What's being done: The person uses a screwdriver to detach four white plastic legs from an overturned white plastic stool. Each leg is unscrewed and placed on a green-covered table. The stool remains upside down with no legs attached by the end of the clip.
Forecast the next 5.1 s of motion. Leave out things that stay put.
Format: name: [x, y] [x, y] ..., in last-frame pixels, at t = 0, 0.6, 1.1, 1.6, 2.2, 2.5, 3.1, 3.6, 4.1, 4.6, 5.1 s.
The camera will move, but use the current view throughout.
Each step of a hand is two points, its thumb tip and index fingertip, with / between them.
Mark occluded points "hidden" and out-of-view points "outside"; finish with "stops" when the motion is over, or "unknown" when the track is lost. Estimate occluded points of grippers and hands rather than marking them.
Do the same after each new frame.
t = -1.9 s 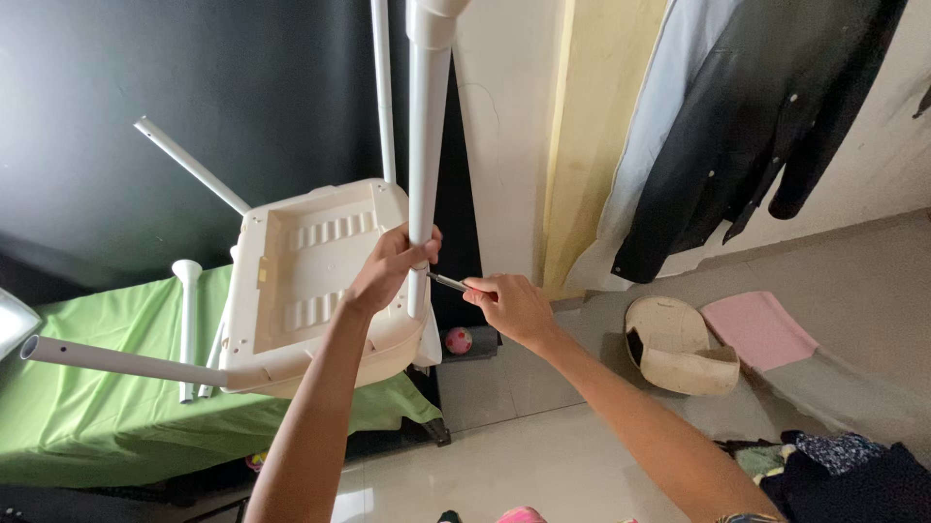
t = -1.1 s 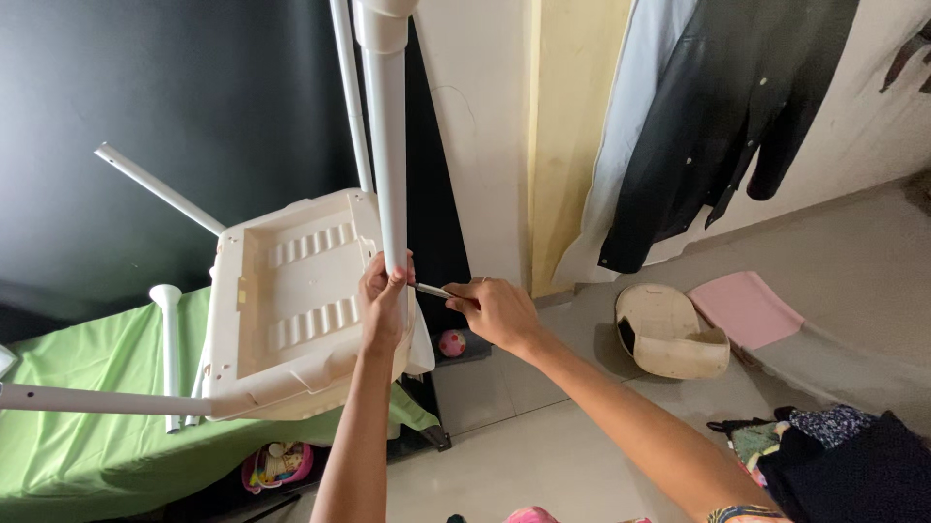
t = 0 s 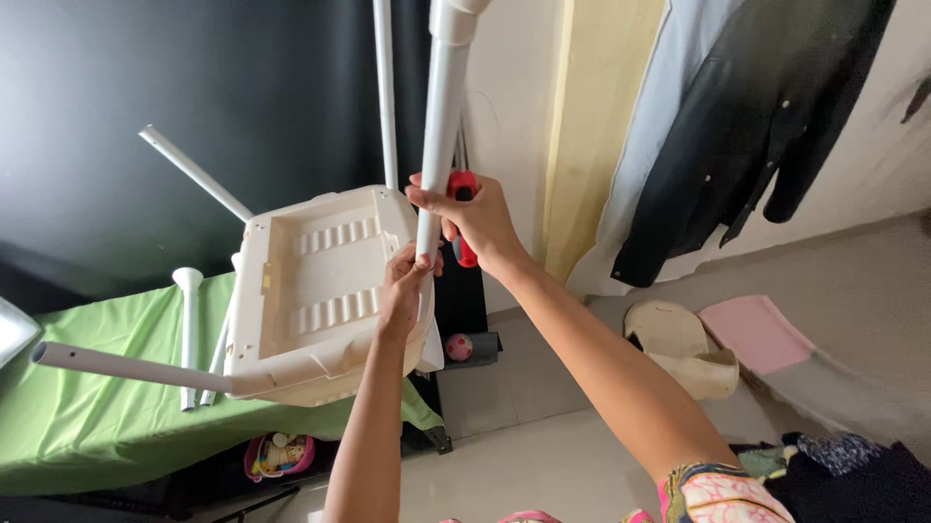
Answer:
red and black screwdriver: [463, 196] [467, 186] [483, 189] [484, 134] [467, 124] [356, 204] [139, 343] [101, 391] [216, 393] [235, 388] [244, 410]
white leg with flared foot: [442, 116] [458, 113] [490, 104] [465, 95] [447, 107] [342, 153] outside [51, 339] [145, 363] [182, 345] [166, 355]
left hand: [427, 253]/[440, 252] [426, 260]/[440, 248] [436, 262]/[449, 253] [433, 263]/[444, 244] [373, 276]/[372, 227] [365, 316]/[332, 293] [39, 399]/[20, 399] [80, 395]/[90, 395] [166, 401]/[165, 402] [220, 389]/[209, 387] [214, 400]/[199, 396]
right hand: [412, 193]/[416, 189] [416, 183]/[422, 182] [431, 177]/[439, 180] [428, 136]/[437, 135] [414, 107]/[422, 121] [300, 200]/[315, 211] [116, 324]/[107, 339] [75, 392]/[88, 380] [202, 388]/[211, 386] [224, 384]/[231, 383] [232, 407]/[240, 404]

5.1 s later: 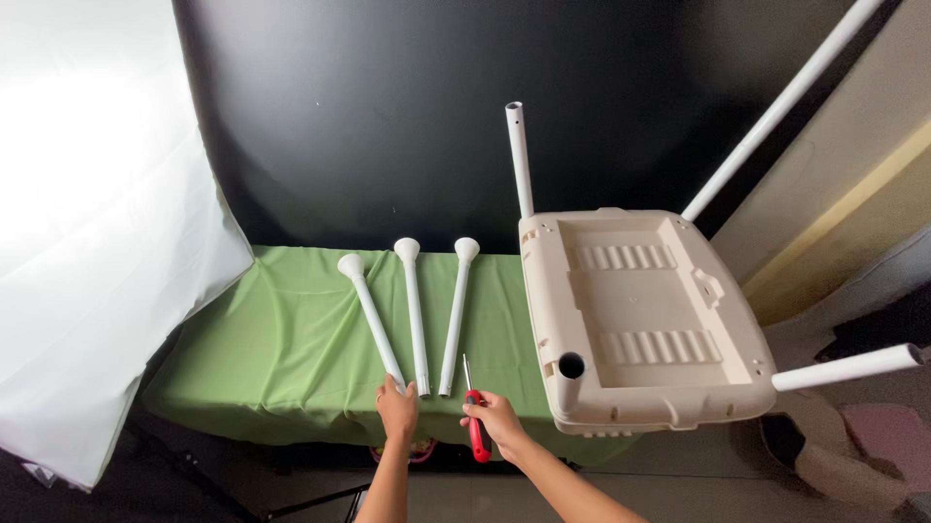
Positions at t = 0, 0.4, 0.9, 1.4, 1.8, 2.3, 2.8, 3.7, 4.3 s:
red and black screwdriver: [474, 411] [525, 470] outside outside [887, 329] [797, 242] [751, 173] [733, 163] [736, 161]
white leg with flared foot: [829, 51] [829, 51] [829, 51] [829, 51] [829, 51] [829, 51] [829, 51] [830, 19] [823, 20]
left hand: [413, 383]/[391, 373] [429, 426]/[427, 409] [720, 515]/[742, 494] [817, 255]/[837, 240] [715, 176]/[696, 151] [705, 146]/[685, 135] [699, 149]/[666, 127] [734, 117]/[710, 132] [739, 122]/[705, 139]
right hand: [466, 405]/[464, 402] [519, 473]/[513, 462] outside outside [884, 320]/[854, 315] [795, 242]/[778, 241] [749, 183]/[741, 170] [736, 170]/[724, 163] [737, 165]/[724, 161]

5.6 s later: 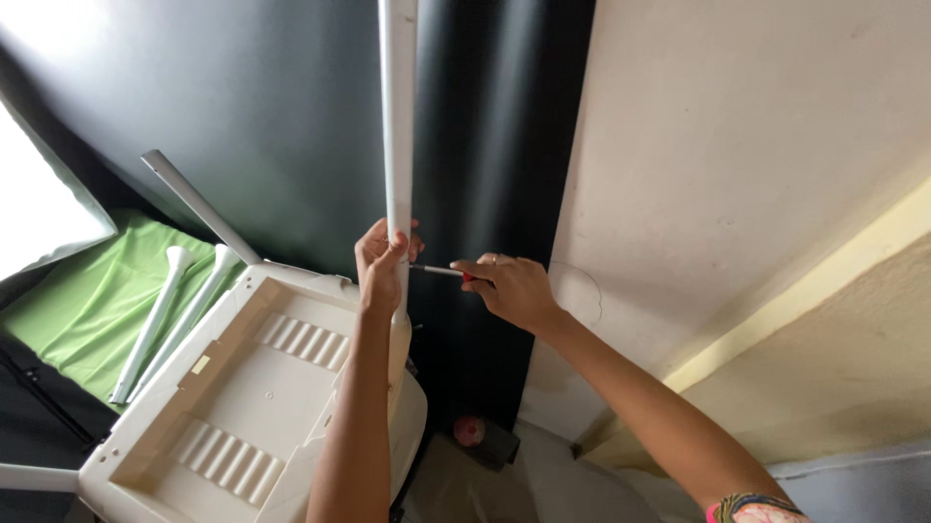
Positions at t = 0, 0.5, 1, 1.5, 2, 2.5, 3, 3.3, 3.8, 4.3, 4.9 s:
red and black screwdriver: [465, 275] [462, 281] [462, 281] [460, 279] [464, 276] [463, 279] [438, 282] [432, 270] [440, 261] [454, 267] [155, 437]
white leg with flared foot: [397, 116] [403, 127] [396, 124] [389, 123] [399, 131] [402, 129] [427, 118] [411, 105] [365, 86] [249, 159] outside
left hand: [402, 231]/[416, 228] [402, 244]/[399, 237] [398, 251]/[409, 250] [402, 252]/[403, 246] [361, 250]/[395, 228] [406, 238]/[401, 212] [431, 228]/[431, 202] [434, 195]/[407, 176] [397, 163]/[369, 140] [298, 198]/[266, 184] [29, 329]/[59, 333]
right hand: [461, 285]/[456, 268] [454, 290]/[445, 272] [457, 290]/[448, 276] [456, 289]/[447, 274] [460, 287]/[452, 273] [460, 293]/[455, 274] [409, 282]/[415, 278] [409, 269]/[411, 270] [407, 264]/[412, 261] [412, 270]/[425, 252] [140, 432]/[124, 416]

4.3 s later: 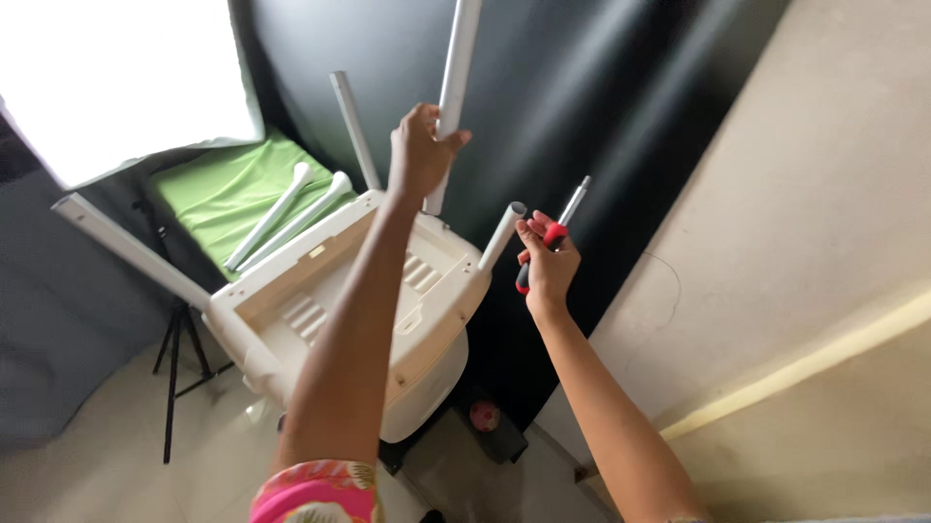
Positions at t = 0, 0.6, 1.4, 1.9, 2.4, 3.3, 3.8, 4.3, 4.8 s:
red and black screwdriver: [553, 237] [301, 251] [118, 274] [240, 246] [264, 252] [295, 250] [314, 243] [297, 231] [251, 241]
white leg with flared foot: [454, 87] [254, 115] [121, 153] [232, 196] [264, 197] [289, 199] [278, 201] stops
left hand: [465, 132]/[444, 114] [250, 147]/[261, 161] [110, 215]/[108, 194] [218, 234]/[225, 220] [254, 233]/[260, 217] [280, 252]/[288, 237] [265, 244]/[274, 237] [231, 206]/[240, 201] [175, 297]/[201, 283]
right hand: [522, 223]/[532, 217] [313, 237]/[303, 225] [127, 263]/[131, 261] [246, 242]/[250, 244] [268, 247]/[278, 249] [297, 250]/[310, 258] [310, 257]/[323, 255] [290, 244]/[306, 240] [181, 311]/[187, 317]

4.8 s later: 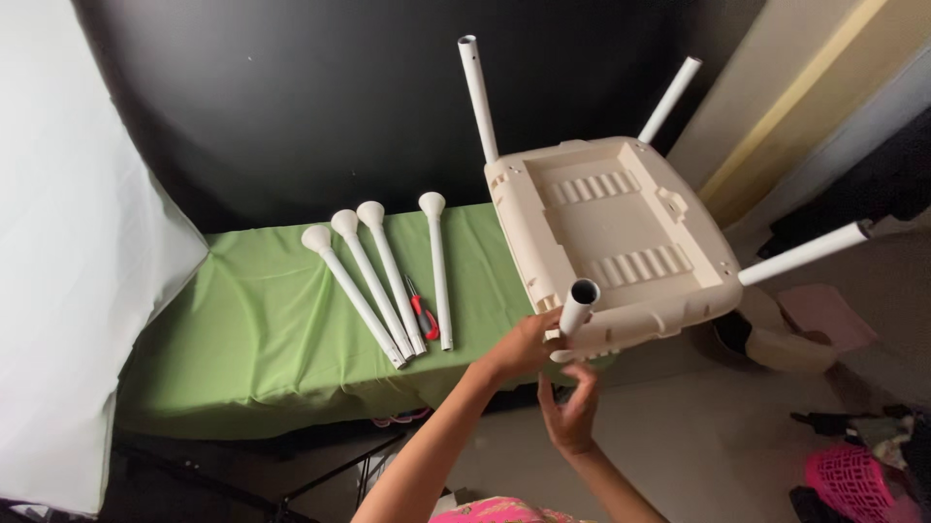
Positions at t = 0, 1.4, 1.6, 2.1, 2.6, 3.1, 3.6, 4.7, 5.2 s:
straight white leg tube: [575, 311] [561, 305] [499, 361] [486, 336] [442, 264] [462, 286] [463, 293] [459, 282] [459, 282]
straight white leg tube: [479, 100] [479, 100] [479, 100] [479, 100] [479, 100] [479, 100] [479, 100] [468, 100] [419, 84]
left hand: [570, 347]/[581, 312] [578, 339]/[568, 314] [543, 350]/[531, 339] [534, 337]/[520, 318] [451, 259]/[442, 252] [453, 269]/[449, 253] [447, 239]/[452, 228] [493, 146]/[482, 144] [460, 117]/[450, 119]
right hand: [540, 376]/[565, 365] [550, 348]/[555, 323] [549, 347]/[554, 321] [545, 353]/[550, 312] [500, 306]/[506, 287] [464, 312]/[474, 301] [460, 305]/[478, 282] [488, 208]/[507, 170] [493, 206]/[506, 169]

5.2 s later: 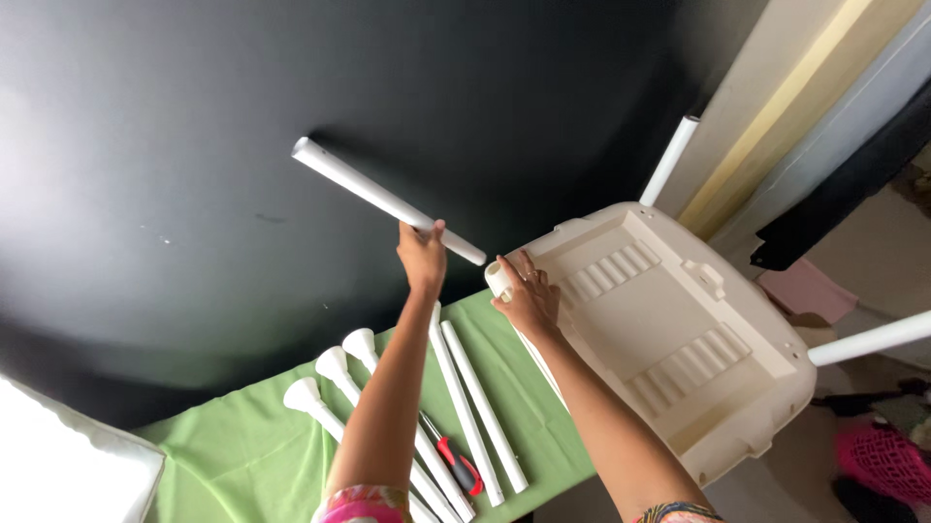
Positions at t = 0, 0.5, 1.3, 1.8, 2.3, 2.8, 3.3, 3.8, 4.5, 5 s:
red and black screwdriver: [452, 456] [452, 456] [452, 456] [445, 457] [462, 461] [514, 443] outside outside [851, 382] [828, 386]
straight white leg tube: [388, 202] [426, 265] [473, 362] [480, 369] [483, 385] [478, 390] [478, 390] [478, 390] hidden hidden
left hand: [441, 222]/[428, 225] [463, 286]/[439, 279] [454, 391]/[451, 378] [488, 493]/[456, 442] [467, 432]/[451, 425] [505, 428]/[462, 376] [803, 517]/[765, 450] [810, 392]/[800, 354] [822, 343]/[807, 328] [827, 353]/[805, 333]
right hand: [495, 307]/[501, 261] [494, 297]/[507, 260] [495, 411]/[495, 370] [504, 426]/[503, 391] [508, 449]/[507, 416] [501, 456]/[504, 414] outside/[801, 517] [883, 514]/[864, 492] [791, 394]/[783, 374] [773, 399]/[752, 379]

